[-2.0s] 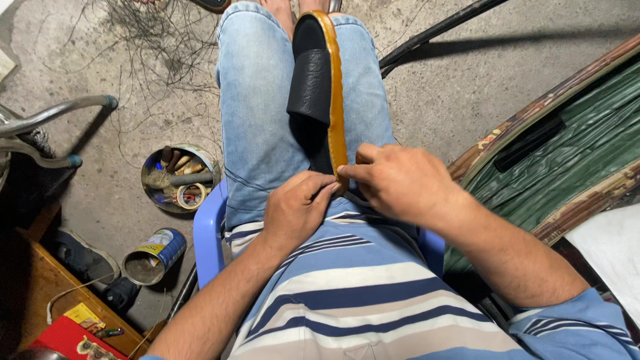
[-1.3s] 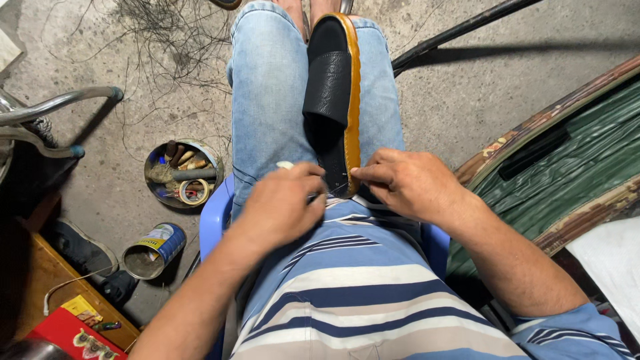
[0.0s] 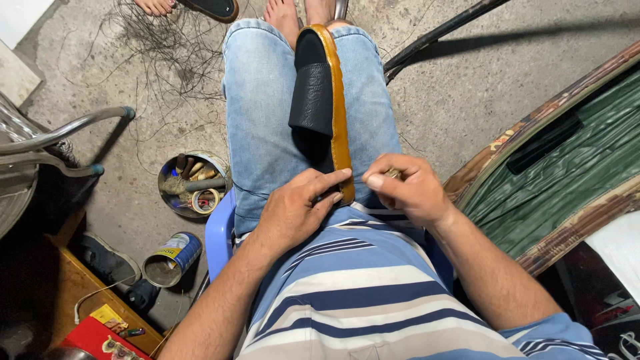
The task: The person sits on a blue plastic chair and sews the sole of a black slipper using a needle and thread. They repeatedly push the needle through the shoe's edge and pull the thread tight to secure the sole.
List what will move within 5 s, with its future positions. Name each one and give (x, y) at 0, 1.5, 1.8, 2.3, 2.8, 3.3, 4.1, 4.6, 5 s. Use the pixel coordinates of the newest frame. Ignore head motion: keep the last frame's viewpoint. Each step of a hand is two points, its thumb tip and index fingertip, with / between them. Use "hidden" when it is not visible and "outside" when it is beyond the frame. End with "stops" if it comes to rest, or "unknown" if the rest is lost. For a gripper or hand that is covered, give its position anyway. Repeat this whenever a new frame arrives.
wooden-handled sewing awl: (390, 175) (481, 119) (377, 171) (380, 173) (383, 186) (376, 183) (364, 185) (365, 186) (393, 173)
black sewing thread: (357, 179) (381, 183) (353, 168) (351, 174) (268, 181) (248, 180) (235, 175) (247, 178) (356, 175)
left hand: (338, 194)/(347, 169) (318, 199)/(324, 188) (319, 227)/(329, 230) (325, 194)/(330, 176) (129, 164)/(110, 157) (341, 190)/(339, 186) (314, 200)/(314, 202) (329, 189)/(347, 163) (326, 181)/(345, 159)
right hand: (373, 174)/(370, 169) (453, 112)/(456, 85) (358, 172)/(357, 172) (361, 183)/(361, 180) (377, 184)/(349, 176) (370, 185)/(351, 179) (357, 184)/(345, 180) (365, 189)/(346, 179) (372, 180)/(364, 168)

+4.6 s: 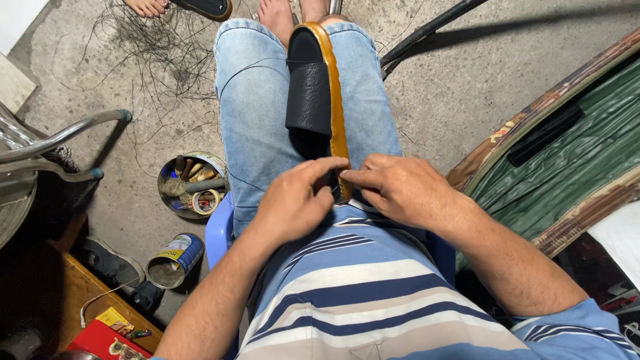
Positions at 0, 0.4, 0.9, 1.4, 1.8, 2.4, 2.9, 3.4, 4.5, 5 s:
wooden-handled sewing awl: (364, 187) (392, 173) (365, 189) (581, 94) (375, 170) (374, 181) (377, 177) hidden (362, 188) (387, 186)
black sewing thread: (245, 182) (356, 176) (323, 190) (390, 172) (346, 171) (345, 178) (295, 185) (255, 190) (323, 182) (349, 182)
left hand: (329, 191)/(345, 164) (325, 183)/(344, 160) (321, 205)/(319, 179) (314, 196)/(321, 186) (297, 216)/(308, 219) (343, 205)/(346, 171) (256, 178)/(253, 179) (340, 184)/(339, 182) (321, 188)/(321, 171) (321, 190)/(339, 164)
right hand: (364, 190)/(345, 180) (371, 181)/(363, 169) (340, 193)/(329, 189) (608, 38)/(581, 44) (355, 170)/(355, 168) (352, 192)/(360, 188) (365, 178)/(344, 175) (361, 186)/(350, 180) (352, 188)/(339, 182) (366, 190)/(355, 178)

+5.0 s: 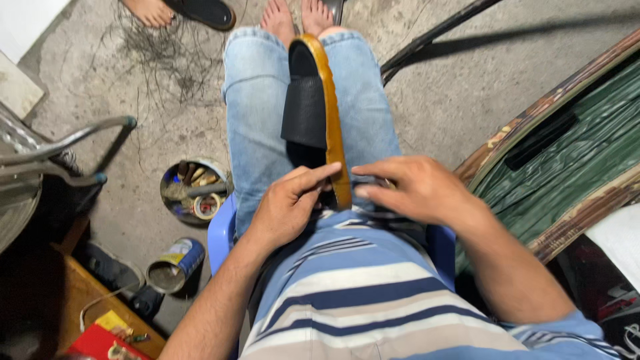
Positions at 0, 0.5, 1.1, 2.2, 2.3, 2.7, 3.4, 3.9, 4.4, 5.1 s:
wooden-handled sewing awl: (385, 183) (376, 176) (570, 76) (376, 174) (378, 174) (374, 185) (365, 186) (360, 187) (362, 186) (370, 185)
black sewing thread: (348, 180) (340, 183) (387, 160) (341, 176) (341, 175) (258, 183) hidden hidden hidden (328, 191)
left hand: (321, 188)/(338, 163) (322, 208)/(325, 171) (299, 195)/(312, 175) (320, 194)/(330, 175) (321, 196)/(327, 173) (169, 173)/(164, 179) (338, 187)/(338, 183) (324, 200)/(324, 196) (324, 192)/(334, 168) (329, 196)/(323, 190)
right hand: (364, 187)/(354, 176) (351, 182)/(355, 198) (580, 31)/(576, 53) (355, 180)/(353, 175) (356, 186)/(356, 181) (366, 186)/(339, 176) (360, 187)/(345, 183) (355, 188)/(341, 180) (355, 188)/(340, 177) (363, 186)/(344, 178)

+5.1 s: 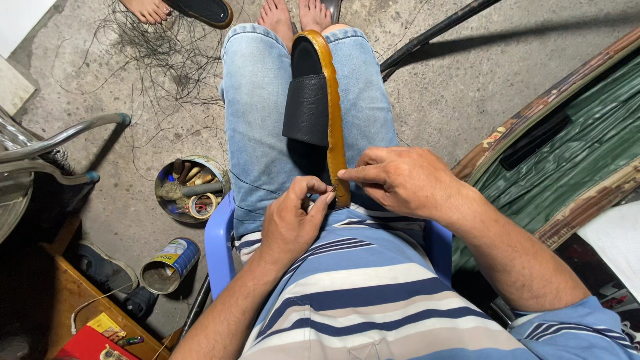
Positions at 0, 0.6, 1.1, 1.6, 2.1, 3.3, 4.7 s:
wooden-handled sewing awl: (370, 184) hidden hidden (387, 163) (348, 180) (380, 167) hidden
black sewing thread: (328, 190) (332, 189) (250, 183) (344, 174) (319, 181) (344, 169) (259, 165)
left hand: (329, 195)/(323, 189) (337, 190)/(330, 188) (328, 190)/(336, 166) (321, 183)/(330, 160) (313, 188)/(313, 169) (325, 187)/(331, 166) (337, 183)/(338, 181)
right hand: (363, 186)/(344, 178) (354, 185)/(345, 175) (355, 191)/(340, 178) (358, 177)/(354, 169) (328, 180)/(324, 175) (356, 171)/(354, 168) (360, 180)/(347, 174)

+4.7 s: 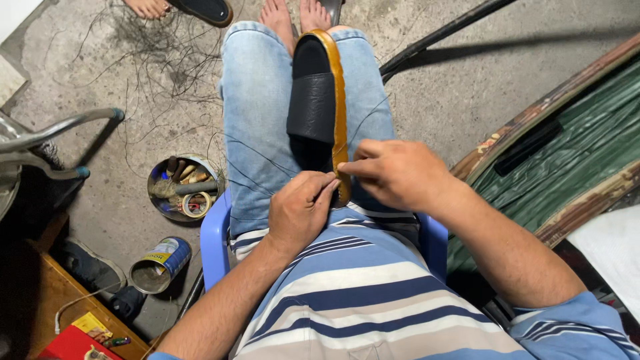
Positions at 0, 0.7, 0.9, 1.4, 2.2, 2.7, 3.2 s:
wooden-handled sewing awl: hidden (357, 175) (357, 176) (356, 179) (355, 185) (581, 65) (369, 161)
black sewing thread: (258, 162) (258, 154) (256, 154) (255, 154) (260, 155) (380, 147) (309, 160)
left hand: (336, 181)/(337, 178) (328, 187)/(334, 179) (317, 179)/(313, 167) (322, 176)/(335, 149) (314, 192)/(310, 168) (310, 184)/(314, 173) (305, 210)/(314, 202)
right hand: (359, 178)/(346, 172) (351, 178)/(339, 173) (350, 176)/(339, 172) (375, 189)/(354, 172) (334, 188)/(322, 182) (563, 42)/(559, 22) (351, 156)/(352, 155)

